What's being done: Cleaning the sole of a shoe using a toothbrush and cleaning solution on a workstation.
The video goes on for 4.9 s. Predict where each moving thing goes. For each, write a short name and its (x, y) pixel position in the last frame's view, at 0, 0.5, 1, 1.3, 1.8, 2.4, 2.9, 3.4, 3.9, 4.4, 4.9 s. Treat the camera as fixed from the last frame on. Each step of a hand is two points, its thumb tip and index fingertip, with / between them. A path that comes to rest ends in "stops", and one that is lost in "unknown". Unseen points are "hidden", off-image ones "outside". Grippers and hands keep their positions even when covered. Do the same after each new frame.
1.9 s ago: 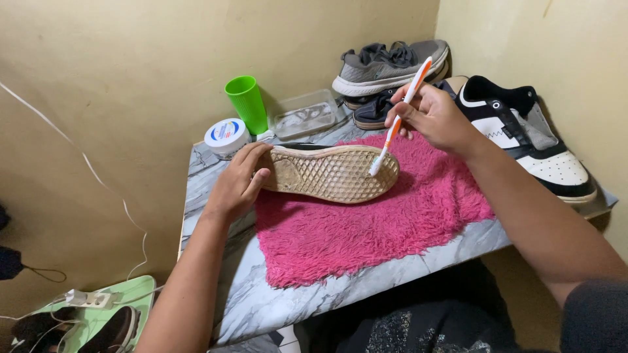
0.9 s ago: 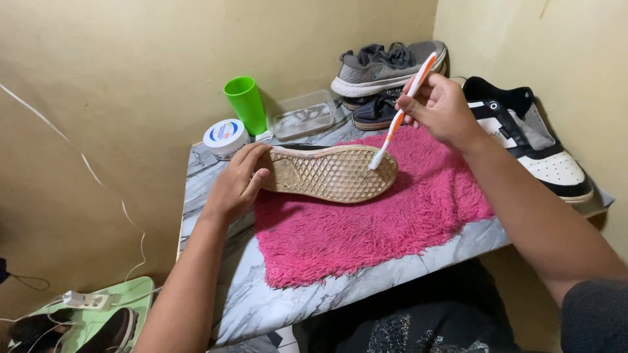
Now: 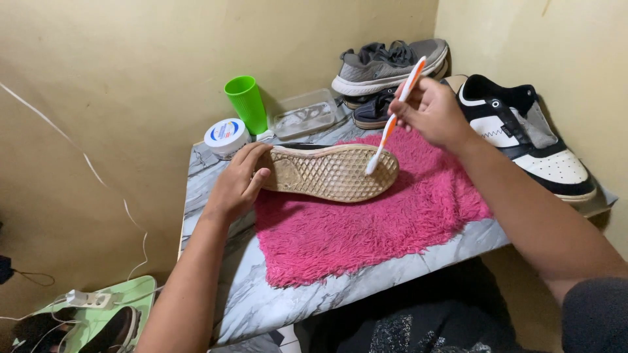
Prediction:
orange and white toothbrush: (395, 116) (394, 119) (376, 145) (391, 127) (404, 106) (396, 116) (363, 83) (319, 98) (316, 109) (318, 111) (323, 103)
right hand: (389, 105)/(396, 96) (389, 106)/(395, 99) (369, 137)/(374, 124) (385, 118)/(393, 107) (402, 92)/(409, 85) (392, 99)/(397, 95) (359, 76)/(357, 75) (312, 104)/(310, 99) (318, 112)/(312, 108) (324, 113)/(316, 110) (329, 103)/(323, 99)

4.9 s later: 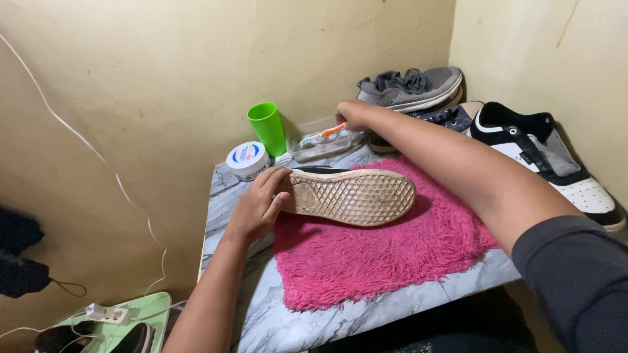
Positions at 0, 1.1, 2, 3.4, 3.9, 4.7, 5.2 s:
orange and white toothbrush: (339, 128) (358, 122) (412, 154) (419, 161) (426, 154) (435, 153) (424, 158)
right hand: (345, 129)/(338, 125) (362, 124)/(361, 124) (420, 159)/(408, 154) (416, 172)/(412, 161) (426, 169)/(419, 157) (436, 162)/(428, 155) (429, 161)/(419, 160)

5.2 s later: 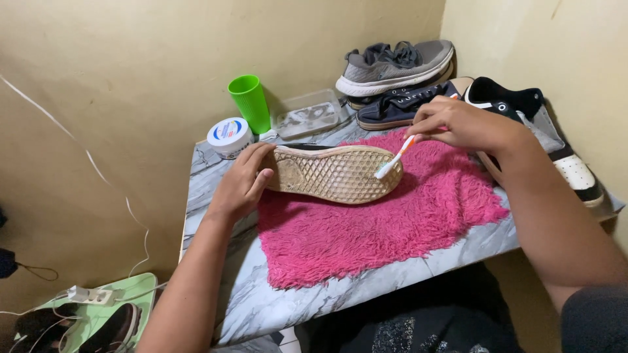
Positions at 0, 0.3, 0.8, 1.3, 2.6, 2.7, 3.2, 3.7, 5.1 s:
orange and white toothbrush: (414, 136) (419, 129) (428, 119) (426, 131) (430, 128) (419, 139) (411, 148) (417, 139) (414, 124)
right hand: (419, 139)/(409, 137) (420, 144)/(411, 131) (423, 135)/(413, 123) (421, 145)/(421, 136) (427, 147)/(424, 133) (416, 156)/(413, 145) (405, 164)/(408, 151) (411, 154)/(417, 143) (406, 138)/(410, 124)

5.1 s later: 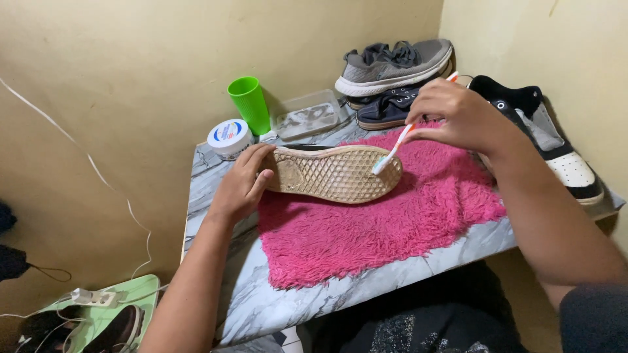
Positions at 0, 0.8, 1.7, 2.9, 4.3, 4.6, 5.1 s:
orange and white toothbrush: (414, 124) (399, 138) (399, 138) (413, 110) (400, 116) (399, 140) (403, 122)
right hand: (406, 138)/(410, 124) (392, 154)/(396, 140) (393, 152)/(400, 137) (403, 123)/(410, 109) (388, 129)/(396, 115) (392, 154)/(399, 141) (395, 135)/(399, 120)

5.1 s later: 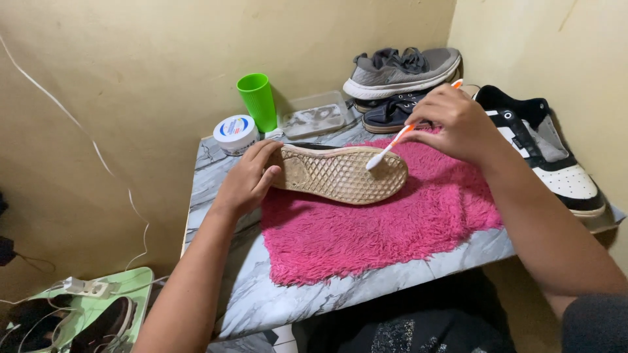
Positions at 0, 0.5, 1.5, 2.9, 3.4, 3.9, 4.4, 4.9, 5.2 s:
orange and white toothbrush: (412, 126) (423, 138) (431, 125) (428, 138) (412, 142) (423, 121) (439, 103) (427, 111) (423, 122)
sneaker with tan waffle sole: (338, 174) (336, 173) (336, 172) (336, 172) (334, 173) (339, 164) (372, 164) stops
left hand: (278, 166)/(282, 144) (277, 165)/(282, 145) (288, 188)/(272, 142) (287, 191)/(277, 142) (277, 194)/(279, 142) (283, 193)/(280, 143) (332, 210)/(318, 157) (336, 215)/(321, 162) (331, 215)/(319, 165)
right hand: (404, 138)/(409, 124) (422, 155)/(419, 141) (425, 139)/(427, 127) (422, 139)/(419, 147) (406, 137)/(422, 165) (418, 113)/(426, 142) (437, 96)/(435, 125) (427, 113)/(423, 111) (420, 128)/(413, 119)

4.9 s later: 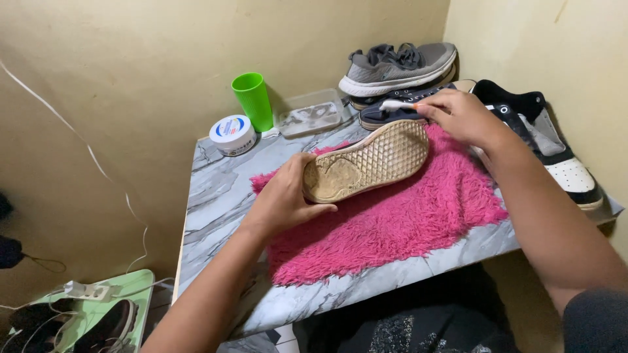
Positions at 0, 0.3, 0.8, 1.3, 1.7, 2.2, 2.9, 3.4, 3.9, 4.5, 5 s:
orange and white toothbrush: (422, 107) (417, 118) (416, 123) (414, 120) (415, 120) (416, 120) (402, 128) (396, 132) (372, 105) (334, 100) (317, 110)
right hand: (422, 109)/(417, 107) (414, 124)/(407, 115) (418, 125)/(413, 120) (423, 121)/(424, 118) (419, 123)/(421, 119) (421, 122)/(422, 118) (406, 133)/(406, 129) (402, 135)/(402, 132) (381, 110)/(381, 106) (338, 102)/(337, 104) (327, 115)/(319, 113)

